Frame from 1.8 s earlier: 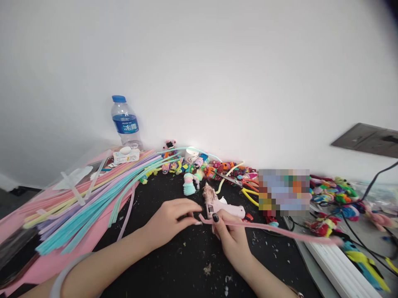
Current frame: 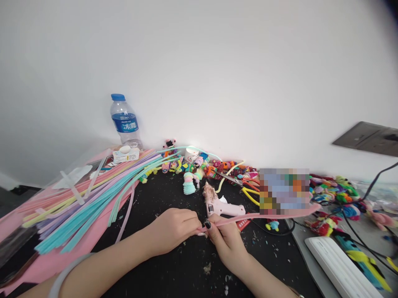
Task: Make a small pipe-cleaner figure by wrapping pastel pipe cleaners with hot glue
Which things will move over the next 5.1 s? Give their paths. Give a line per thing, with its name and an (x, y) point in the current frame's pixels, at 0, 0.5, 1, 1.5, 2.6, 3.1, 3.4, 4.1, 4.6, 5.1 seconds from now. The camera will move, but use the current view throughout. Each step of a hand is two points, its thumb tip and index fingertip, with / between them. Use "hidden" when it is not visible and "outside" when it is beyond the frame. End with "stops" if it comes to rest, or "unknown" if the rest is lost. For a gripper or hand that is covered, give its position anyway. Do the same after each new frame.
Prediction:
pink pipe cleaner: (256, 215) (256, 214) (260, 243) (251, 247) (244, 252) (249, 246) (258, 247) (258, 243) (257, 242) (253, 243)
left hand: (201, 230)/(195, 235) (200, 228)/(203, 227) (200, 234)/(197, 238) (203, 219)/(194, 225) (200, 218)/(191, 219) (201, 229)/(196, 232) (205, 239)/(195, 243) (204, 230)/(202, 230) (199, 231)/(203, 234) (204, 231)/(203, 224)
right hand: (208, 222)/(206, 238) (213, 218)/(212, 233) (205, 229)/(206, 241) (214, 220)/(218, 239) (207, 223)/(211, 244) (211, 221)/(216, 244) (204, 225)/(211, 243) (208, 222)/(216, 247) (206, 224)/(214, 248) (209, 219)/(214, 241)

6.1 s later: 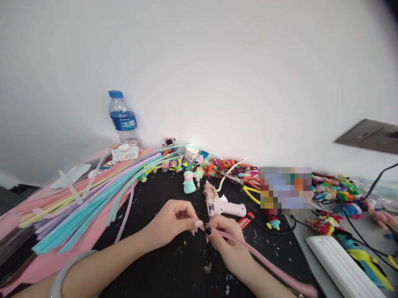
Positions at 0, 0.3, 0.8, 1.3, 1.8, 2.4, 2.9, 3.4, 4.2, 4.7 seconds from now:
pink pipe cleaner: (252, 250) (239, 222) (235, 211) (237, 210) (246, 217) (248, 219) (252, 227) (250, 239) (241, 256) (238, 263)
left hand: (204, 224)/(195, 228) (207, 257)/(198, 255) (205, 230)/(202, 233) (199, 228)/(199, 238) (200, 226)/(200, 235) (202, 216)/(201, 237) (205, 226)/(196, 240) (202, 220)/(194, 236) (205, 218)/(197, 233) (204, 227)/(199, 238)
right hand: (206, 227)/(210, 244) (203, 234)/(207, 254) (214, 214)/(213, 232) (209, 218)/(208, 234) (209, 219)/(208, 234) (210, 219)/(206, 234) (210, 223)/(209, 239) (214, 222)/(214, 237) (213, 231)/(210, 243) (209, 238)/(206, 250)

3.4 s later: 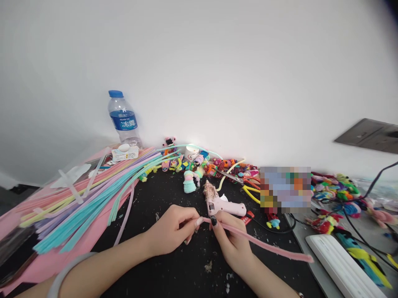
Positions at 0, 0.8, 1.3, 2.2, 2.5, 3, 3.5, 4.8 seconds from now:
pink pipe cleaner: (250, 238) (241, 254) (239, 262) (235, 258) (236, 251) (237, 251) (233, 249) (227, 250)
left hand: (203, 219)/(195, 235) (205, 218)/(198, 232) (205, 226)/(200, 237) (204, 220)/(195, 239) (205, 219)/(199, 242) (207, 213)/(200, 229) (206, 213)/(202, 229) (199, 218)/(200, 229)
right hand: (214, 221)/(214, 237) (213, 230)/(210, 242) (209, 237)/(206, 249) (205, 228)/(204, 239) (209, 218)/(207, 239) (208, 219)/(208, 233) (209, 215)/(208, 232) (208, 221)/(207, 231)

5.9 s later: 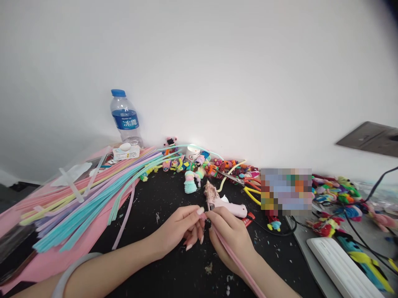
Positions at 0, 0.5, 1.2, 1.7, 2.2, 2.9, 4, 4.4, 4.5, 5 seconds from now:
pink pipe cleaner: (231, 252) (236, 208) (249, 221) (245, 214) (244, 213) (227, 199) (223, 181) stops
pale pink hot glue gun: (220, 204) (220, 204) (220, 204) (220, 204) (220, 204) (220, 204) (231, 204) stops
left hand: (204, 208)/(202, 226) (209, 226)/(200, 239) (206, 214)/(206, 213) (204, 212)/(204, 211) (205, 214)/(203, 208) (207, 222)/(204, 209) (191, 194)/(190, 187) stops
right hand: (214, 222)/(203, 217) (211, 219)/(206, 225) (218, 214)/(209, 212) (216, 212)/(208, 213) (216, 211)/(209, 213) (217, 212)/(211, 214) (224, 213)/(218, 201) stops

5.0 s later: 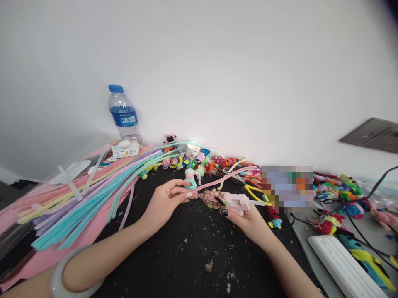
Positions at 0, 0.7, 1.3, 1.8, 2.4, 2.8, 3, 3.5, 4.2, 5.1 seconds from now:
pink pipe cleaner: (224, 179) (224, 181) (240, 211) (245, 214) (240, 216) (239, 216) (239, 218) (248, 241) (249, 236) (248, 241)
pale pink hot glue gun: (231, 202) (219, 210) (217, 205) stops
left hand: (191, 191)/(191, 185) (195, 195)/(193, 188) (207, 221)/(208, 201) (206, 218)/(206, 202) (202, 208)/(201, 199) (202, 206)/(201, 205) (202, 207)/(201, 208) (206, 214)/(200, 218) stops
right hand: (224, 211)/(219, 199) (230, 214)/(224, 191) (221, 209)/(219, 215) (221, 211)/(215, 211) (219, 211)/(208, 209) (216, 212)/(206, 209) (215, 214)/(206, 212) (213, 217)/(210, 220) stops

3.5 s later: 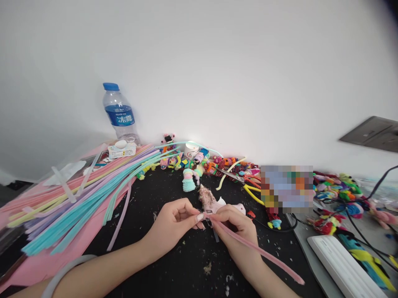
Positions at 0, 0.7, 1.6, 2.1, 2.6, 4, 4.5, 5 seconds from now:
pink pipe cleaner: (248, 243) (248, 238) (247, 244) (246, 231) (246, 237) (232, 259) (223, 260) (238, 248)
left hand: (204, 215)/(198, 220) (205, 215)/(201, 218) (204, 216)/(199, 221) (201, 212)/(202, 226) (202, 216)/(198, 235) (198, 221)/(202, 230) stops
right hand: (211, 219)/(208, 222) (213, 216)/(211, 222) (211, 217)/(208, 221) (212, 214)/(211, 220) (209, 217)/(207, 221) (212, 223)/(208, 230) (211, 227)/(204, 228) (212, 224)/(206, 224)

